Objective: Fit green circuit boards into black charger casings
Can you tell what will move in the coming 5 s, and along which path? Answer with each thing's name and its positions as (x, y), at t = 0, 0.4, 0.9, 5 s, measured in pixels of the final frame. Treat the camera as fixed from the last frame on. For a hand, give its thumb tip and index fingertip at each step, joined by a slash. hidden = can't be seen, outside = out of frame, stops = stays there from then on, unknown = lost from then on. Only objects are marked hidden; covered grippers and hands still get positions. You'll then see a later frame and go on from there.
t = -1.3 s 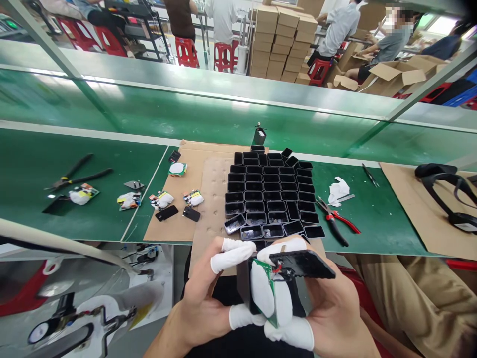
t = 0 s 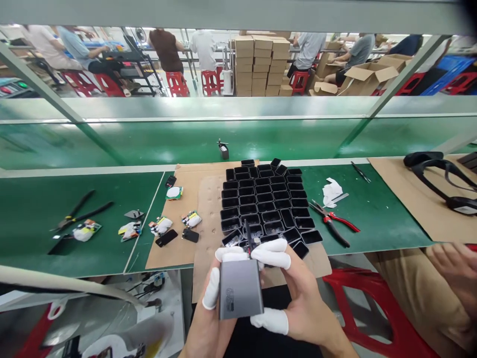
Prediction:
black charger casing: (240, 288) (248, 256) (249, 262) (198, 252)
left hand: (212, 264)/(239, 251) (238, 258)/(230, 240) (241, 270)/(238, 249) (195, 266)/(206, 252)
right hand: (249, 315)/(254, 258) (260, 254)/(253, 235) (253, 242)/(249, 236) unknown

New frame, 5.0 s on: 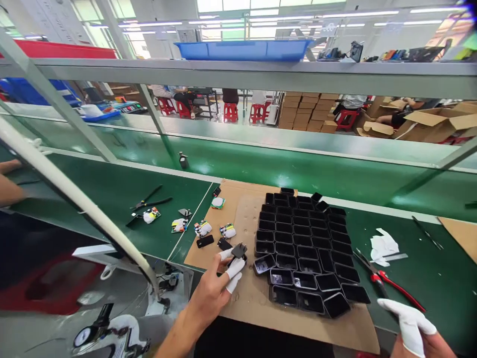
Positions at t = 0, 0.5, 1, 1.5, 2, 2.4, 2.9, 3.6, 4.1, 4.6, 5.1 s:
black charger casing: (236, 261) (239, 259) (244, 279) (235, 283) (239, 280) (243, 276) (246, 279) (238, 269) (236, 274) (236, 302) (235, 309)
green circuit board with plug cap: hidden hidden (244, 285) (247, 294) (251, 289) (256, 286) (255, 284) hidden hidden (250, 301) (252, 310)
left hand: (231, 273)/(243, 263) (234, 270)/(243, 260) (240, 286)/(233, 278) (236, 297)/(235, 304) (246, 295)/(244, 299) (247, 293)/(249, 297) (246, 292)/(247, 288) (231, 262)/(226, 258) (224, 276)/(228, 258) (241, 313)/(226, 280) (229, 323)/(234, 299)

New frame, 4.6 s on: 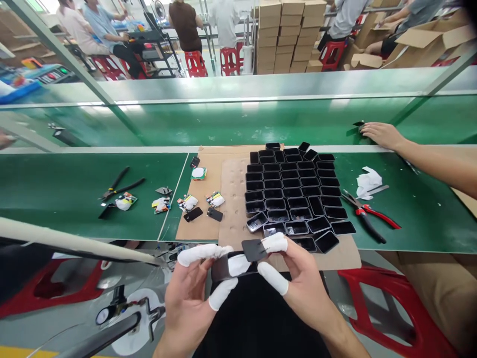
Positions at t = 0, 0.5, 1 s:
left hand: (232, 276)/(210, 252) (224, 286)/(222, 267) (226, 279)/(223, 285)
right hand: (259, 263)/(260, 258) (265, 258)/(257, 270) (263, 261)/(261, 276)

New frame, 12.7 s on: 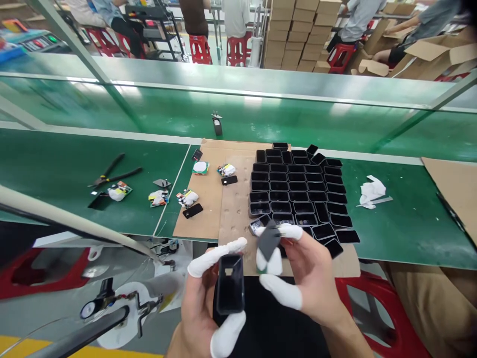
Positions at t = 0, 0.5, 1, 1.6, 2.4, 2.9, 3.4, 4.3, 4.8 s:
black charger casing: (230, 284) (235, 287) (239, 290) (237, 289) (243, 288) (237, 288) (252, 282) (253, 292) (247, 264)
green circuit board with plug cap: (269, 260) (271, 297) (260, 293) (256, 290) (245, 276) (236, 254) (244, 250) hidden hidden
right hand: (258, 281)/(267, 238) outside/(279, 274) outside/(269, 276) (254, 347)/(266, 271) (248, 323)/(258, 252) (246, 318)/(261, 265) (270, 327)/(265, 250) (276, 352)/(262, 259) (257, 251)/(251, 237)

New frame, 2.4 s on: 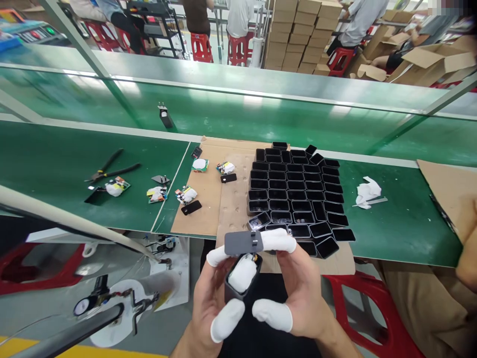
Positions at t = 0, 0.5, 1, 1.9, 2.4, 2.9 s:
black charger casing: (241, 282) (236, 282) (251, 275) (252, 285) (245, 258) (242, 260)
green circuit board with plug cap: (243, 271) (235, 250) (245, 247) hidden hidden hidden
left hand: (235, 298)/(227, 250) (216, 256)/(222, 235) (257, 306)/(233, 243) (272, 331)/(234, 254) (247, 279)/(227, 242) (237, 276)/(225, 250)
right hand: (246, 315)/(257, 246) (244, 311)/(259, 258) (268, 318)/(263, 245) (273, 342)/(261, 253) (256, 245)/(250, 232) (247, 244)/(248, 235)

